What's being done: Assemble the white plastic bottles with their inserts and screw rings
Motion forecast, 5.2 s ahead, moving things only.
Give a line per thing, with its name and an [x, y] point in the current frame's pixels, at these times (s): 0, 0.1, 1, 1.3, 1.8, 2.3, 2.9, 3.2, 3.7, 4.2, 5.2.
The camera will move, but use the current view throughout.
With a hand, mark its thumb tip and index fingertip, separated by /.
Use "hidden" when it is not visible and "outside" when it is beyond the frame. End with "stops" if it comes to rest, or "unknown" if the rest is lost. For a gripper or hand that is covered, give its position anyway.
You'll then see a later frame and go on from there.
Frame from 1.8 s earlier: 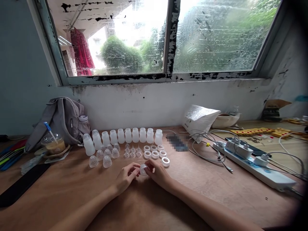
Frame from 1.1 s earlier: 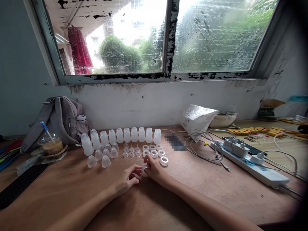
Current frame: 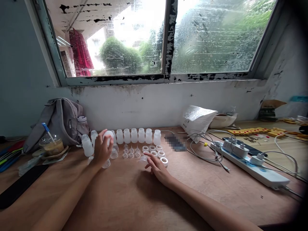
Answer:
frosted white baby bottle: [108, 137] [113, 144] [132, 168] [132, 169] [132, 173] [133, 175] [135, 175] [130, 171] [142, 169] [147, 158] [147, 161]
white screw ring: [144, 161] [144, 161] [139, 165] [139, 166] [140, 171] [141, 173] [142, 174] [132, 159] [133, 162] [139, 152] [136, 158]
clear silicone nipple: [147, 161] [147, 161] [143, 164] [143, 165] [144, 170] [145, 172] [145, 172] [133, 155] [129, 159] [135, 149] [132, 156]
clear dome cap: [106, 164] [106, 164] [106, 164] [106, 164] [106, 164] [106, 164] [106, 164] [106, 164] [106, 164] [107, 162] [121, 156]
left hand: [110, 138]/[110, 135] [116, 147]/[117, 144] [136, 176]/[135, 162] [136, 177]/[135, 163] [138, 181]/[138, 166] [138, 183]/[138, 168] [140, 183]/[139, 169] [130, 167]/[131, 160] [135, 173]/[132, 163] [114, 154]/[112, 155] [120, 154]/[121, 152]
right hand: [148, 160]/[144, 154] [148, 158]/[145, 155] [146, 164]/[145, 161] [146, 163]/[146, 166] [144, 167]/[148, 172] [143, 177]/[141, 169] [141, 174]/[145, 174] [142, 174]/[141, 165] [142, 176]/[142, 164] [146, 161]/[147, 155] [148, 161]/[147, 158]

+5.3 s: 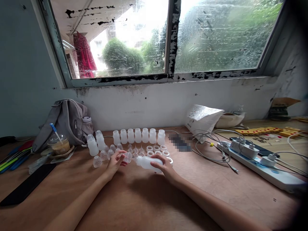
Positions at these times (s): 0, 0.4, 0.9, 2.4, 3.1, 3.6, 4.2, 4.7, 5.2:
frosted white baby bottle: [151, 164] [150, 166] [152, 172] [108, 135] [109, 138] stops
white screw ring: [140, 161] [138, 164] [139, 171] [107, 129] [107, 131] stops
clear silicone nipple: [136, 160] [133, 164] [134, 171] hidden hidden hidden hidden hidden hidden
white screw ring: [169, 160] [169, 160] [169, 160] [169, 160] [169, 160] [167, 161] [164, 161] [146, 163] [144, 173]
clear silicone nipple: [130, 155] [130, 155] [130, 155] [130, 155] [130, 155] [130, 155] [138, 162] [143, 174] [144, 173]
clear dome cap: [128, 157] [130, 164] [133, 170] [106, 125] [107, 128] stops
left hand: [125, 154]/[126, 153] [133, 164]/[132, 162] [132, 167]/[134, 168] [110, 125]/[105, 125] [112, 129]/[107, 129] [128, 147]/[128, 144] [138, 158]/[140, 159] [136, 160]/[139, 160] [142, 169]/[143, 169]
right hand: [152, 162]/[151, 160] [151, 164]/[150, 163] [154, 161]/[151, 168] [150, 166]/[148, 167] [150, 165]/[148, 166] [157, 158]/[154, 156] [165, 163]/[162, 158] [149, 169]/[148, 162] [146, 179]/[144, 170]

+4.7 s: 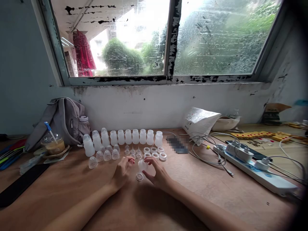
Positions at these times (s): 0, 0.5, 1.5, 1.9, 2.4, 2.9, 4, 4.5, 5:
frosted white baby bottle: [114, 137] [114, 137] [114, 137] [114, 137] [114, 137] [114, 137] [114, 137] [114, 137] [127, 164]
white screw ring: [142, 165] [140, 175] [144, 170] [144, 173] [144, 172] [134, 168] [140, 164] [138, 167] [140, 162]
clear silicone nipple: [140, 176] [140, 175] [144, 170] [144, 172] [143, 172] [138, 167] [144, 164] [143, 167] [144, 163]
left hand: [132, 161]/[135, 162] [138, 171]/[139, 171] [141, 174]/[143, 171] [140, 179]/[144, 172] [142, 174]/[142, 171] [137, 166]/[137, 164] [126, 142]/[126, 139] [115, 135]/[115, 135] [130, 165]/[131, 160]
right hand: [146, 171]/[144, 164] [143, 181]/[140, 172] [146, 171]/[147, 170] [147, 171]/[148, 170] [145, 171]/[146, 170] [143, 167]/[141, 165] [147, 165]/[147, 166] [146, 167]/[146, 169] [147, 164]/[147, 164]

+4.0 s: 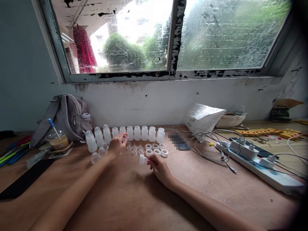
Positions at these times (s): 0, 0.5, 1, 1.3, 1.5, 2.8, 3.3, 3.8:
frosted white baby bottle: [115, 132] [116, 133] [129, 160] [130, 162] [132, 165] [133, 170] [137, 174] [139, 166]
white screw ring: [142, 160] [140, 163] [141, 158] [141, 159] [141, 161] [141, 168] [144, 172] [140, 156]
clear silicone nipple: [146, 160] [144, 164] [145, 159] [145, 160] [145, 161] [146, 167] [143, 158] [140, 150]
left hand: [127, 139]/[128, 136] [117, 132]/[117, 131] [131, 161]/[133, 156] [135, 171]/[134, 156] [136, 173]/[136, 157] [138, 178]/[139, 164] [140, 182]/[141, 168] [139, 173]/[142, 160]
right hand: [148, 161]/[148, 163] [147, 163]/[147, 165] [148, 160]/[149, 160] [148, 161]/[148, 161] [148, 161]/[147, 161] [145, 169]/[145, 165] [143, 176]/[146, 174] [142, 174]/[141, 162]

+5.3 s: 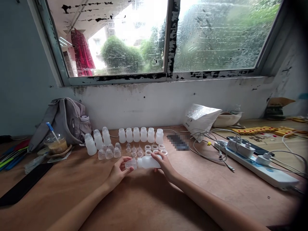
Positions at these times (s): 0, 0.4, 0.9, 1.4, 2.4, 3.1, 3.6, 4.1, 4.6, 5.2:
frosted white baby bottle: [150, 162] [148, 165] [147, 167] [145, 163] [113, 137] stops
white screw ring: [140, 162] [137, 166] [137, 170] [135, 164] [113, 131] stops
white screw ring: [148, 153] [148, 153] [148, 153] [148, 153] [148, 153] [148, 153] [148, 153] [152, 157] [146, 157] [140, 167]
clear silicone nipple: [135, 163] [132, 166] [132, 171] [130, 164] hidden hidden hidden hidden hidden hidden
clear silicone nipple: [134, 153] [134, 153] [134, 153] [134, 153] [134, 153] [134, 153] [134, 153] [138, 160] [139, 168] [140, 167]
clear dome cap: [131, 164] [131, 167] [131, 171] [129, 165] [112, 128] stops
left hand: [133, 168]/[131, 160] [134, 169]/[134, 161] [136, 175]/[136, 167] [134, 167]/[134, 159] [114, 129]/[115, 125] [113, 130]/[116, 125] [134, 148]/[134, 146] [137, 160]/[140, 156] [134, 162]/[137, 156] [138, 165]/[139, 164]
right hand: [153, 154]/[153, 157] [152, 155]/[151, 159] [152, 159]/[153, 164] [151, 160]/[150, 159] [151, 157]/[150, 157] [152, 158]/[150, 158] [154, 155]/[153, 153] [150, 160]/[151, 160] [146, 161]/[147, 153] [141, 173]/[139, 164]

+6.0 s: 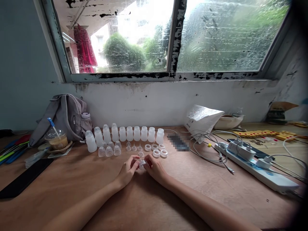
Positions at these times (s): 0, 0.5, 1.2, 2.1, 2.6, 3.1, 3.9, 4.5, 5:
frosted white baby bottle: [123, 133] [123, 133] [123, 133] [123, 133] [124, 134] [132, 162] [132, 165] [133, 168] [134, 169]
left hand: [139, 162]/[141, 159] [140, 169]/[146, 164] [135, 166]/[138, 163] [123, 140]/[125, 134] [127, 135]/[127, 134] [135, 165]/[136, 156] [136, 170]/[135, 158] [138, 174]/[137, 161] [140, 177]/[139, 163]
right hand: [147, 165]/[145, 163] [149, 165]/[148, 162] [144, 171]/[140, 163] [146, 162]/[146, 163] [148, 161]/[147, 162] [149, 160]/[148, 160] [147, 162]/[147, 161] [148, 161]/[150, 170] [146, 164]/[149, 169]

